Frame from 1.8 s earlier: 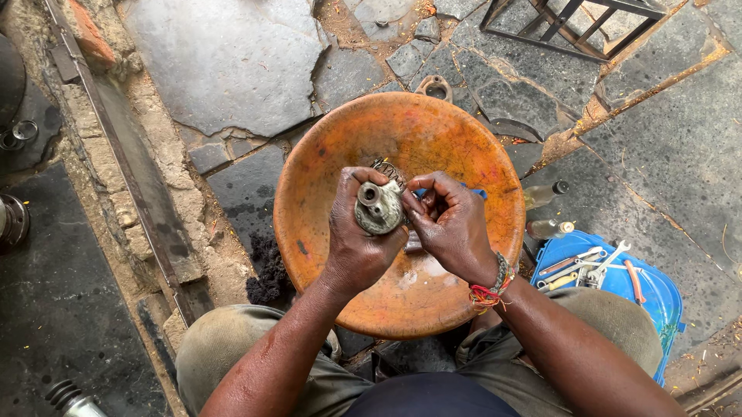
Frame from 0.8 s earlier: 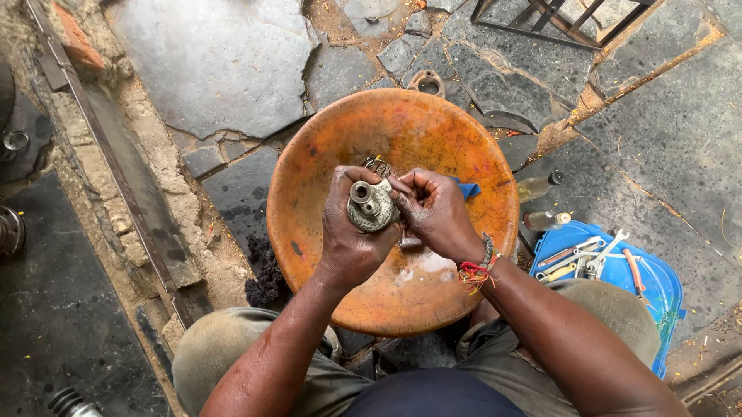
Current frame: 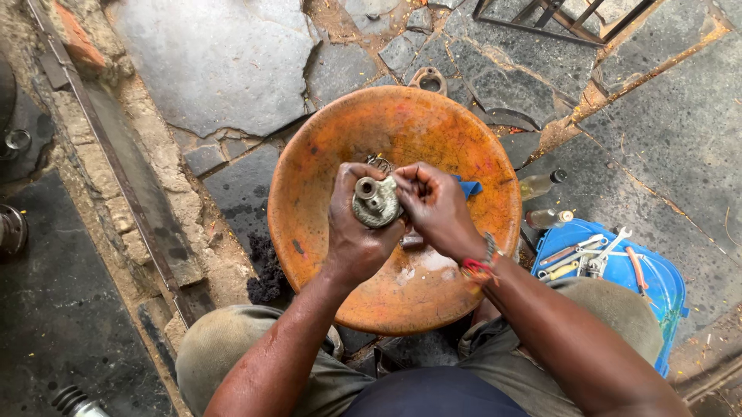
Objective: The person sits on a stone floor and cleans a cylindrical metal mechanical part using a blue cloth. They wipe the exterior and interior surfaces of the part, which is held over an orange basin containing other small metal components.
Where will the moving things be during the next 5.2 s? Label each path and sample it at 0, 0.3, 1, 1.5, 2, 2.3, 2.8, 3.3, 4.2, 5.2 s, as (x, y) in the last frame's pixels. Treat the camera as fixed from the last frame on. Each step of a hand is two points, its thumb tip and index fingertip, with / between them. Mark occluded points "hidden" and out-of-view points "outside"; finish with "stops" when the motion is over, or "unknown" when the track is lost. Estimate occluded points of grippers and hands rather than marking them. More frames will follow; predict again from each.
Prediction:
cylindrical metal housing with flange: (376, 200) (392, 212) (399, 214) (379, 198) (368, 199) (379, 204) (373, 188) (379, 191) (383, 188) (392, 192)
left hand: (404, 218)/(381, 180) (407, 227)/(394, 189) (414, 228)/(398, 189) (402, 216)/(383, 179) (395, 220)/(372, 178) (402, 221)/(384, 179) (399, 205)/(384, 175) (390, 208)/(383, 179) (397, 207)/(382, 175) (414, 218)/(390, 178)
right hand: (395, 188)/(390, 182) (396, 185)/(391, 177) (396, 185)/(392, 179) (404, 195)/(397, 193) (417, 175)/(416, 183) (408, 188)/(404, 181) (399, 185)/(404, 190) (408, 181)/(409, 184) (424, 186)/(421, 184) (423, 191)/(416, 180)

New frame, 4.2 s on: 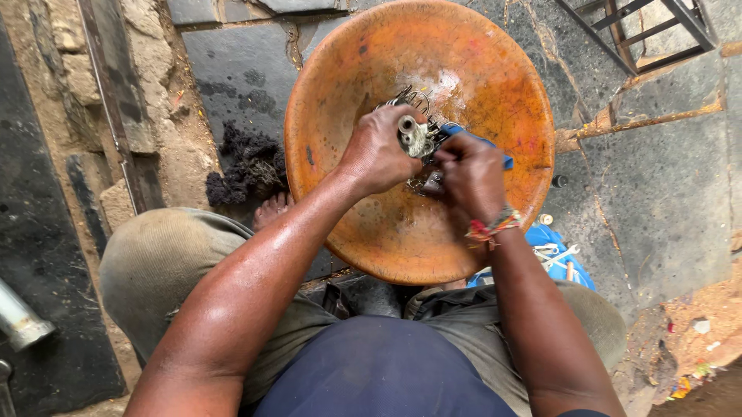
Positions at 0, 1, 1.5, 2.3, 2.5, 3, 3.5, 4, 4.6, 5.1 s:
cylindrical metal housing with flange: (414, 136) (422, 144) (425, 143) (423, 143) (423, 143) (423, 142) (412, 132) (412, 136) (421, 147) (421, 150)
left hand: (420, 162)/(417, 121) (436, 181)/(424, 128) (428, 173)/(425, 127) (430, 179)/(427, 127) (432, 178)/(427, 128) (425, 177)/(424, 126) (412, 163)/(414, 122) (412, 166)/(417, 124) (425, 177)/(426, 136) (422, 174)/(425, 134)
right hand: (444, 153)/(443, 148) (444, 157)/(441, 143) (439, 158)/(442, 145) (444, 160)/(442, 149) (443, 158)/(445, 146) (466, 152)/(472, 141) (467, 148)/(479, 151) (457, 156)/(467, 158) (436, 160)/(436, 150) (431, 143)/(437, 145)

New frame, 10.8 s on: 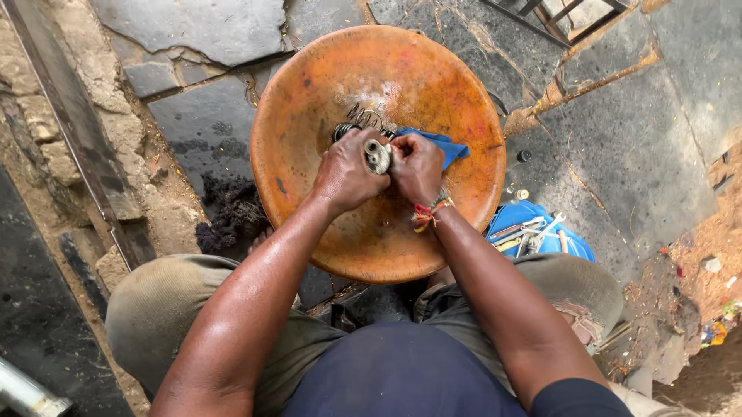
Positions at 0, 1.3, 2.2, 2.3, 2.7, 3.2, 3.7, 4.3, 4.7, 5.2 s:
left hand: (382, 180)/(378, 142) (387, 178)/(376, 126) (388, 180)/(382, 141) (386, 178)/(375, 130) (387, 177)/(384, 140) (386, 178)/(384, 142) (384, 177)/(383, 140) (385, 175)/(386, 140) (385, 182)/(387, 146) (385, 179)/(380, 134)
right hand: (392, 147)/(393, 145) (393, 156)/(397, 154) (402, 154)/(405, 152) (409, 157)/(410, 157) (402, 156)/(404, 155) (397, 156)/(402, 156) stops

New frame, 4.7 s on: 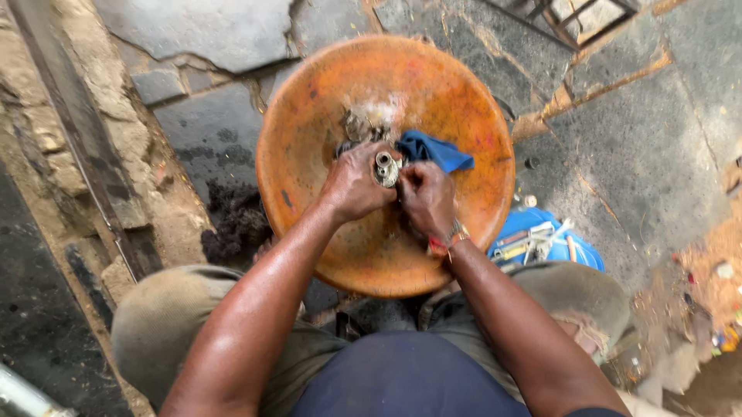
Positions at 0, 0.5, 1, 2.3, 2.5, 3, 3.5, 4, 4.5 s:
cylindrical metal housing with flange: (386, 169) (385, 164) (384, 163) (384, 163) (381, 156) (382, 158) (382, 160) (380, 163) (387, 147)
left hand: (392, 190)/(395, 154) (392, 188)/(388, 142) (392, 186)/(392, 149) (395, 185)/(389, 149) (393, 178)/(382, 142) (393, 180)/(384, 143) (393, 179)/(384, 146) (394, 180)/(386, 141) (411, 160)/(392, 120)
right hand: (401, 166)/(405, 165) (400, 164)/(407, 166) (400, 164)/(405, 161) (397, 170)/(401, 170) (400, 166)/(403, 166) (403, 155)/(406, 154) (402, 156)/(406, 155) (402, 150)/(406, 151) (409, 116)/(413, 122)

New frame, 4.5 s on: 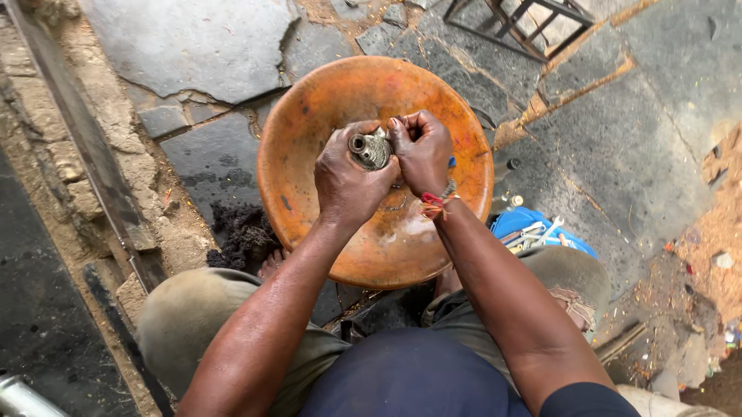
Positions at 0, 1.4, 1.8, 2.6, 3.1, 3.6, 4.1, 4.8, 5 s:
cylindrical metal housing with flange: (371, 149) (345, 144) (361, 155) (366, 175) (358, 171) (357, 164) (359, 169) (365, 165) (368, 171)
left hand: (394, 159)/(373, 125) (391, 139)/(364, 125) (363, 127)/(357, 116) (342, 144)/(364, 147) (336, 147)/(348, 151) (343, 136)/(340, 155) (366, 148)/(323, 165) (356, 143)/(352, 152) (354, 145)/(369, 149)
right hand: (392, 124)/(397, 129) (400, 133)/(396, 133) (399, 184)/(387, 167) (396, 169)/(382, 150) (393, 166)/(380, 147) (400, 160)/(385, 145) (393, 163)/(390, 157) (402, 162)/(393, 155) (402, 164)/(392, 157)

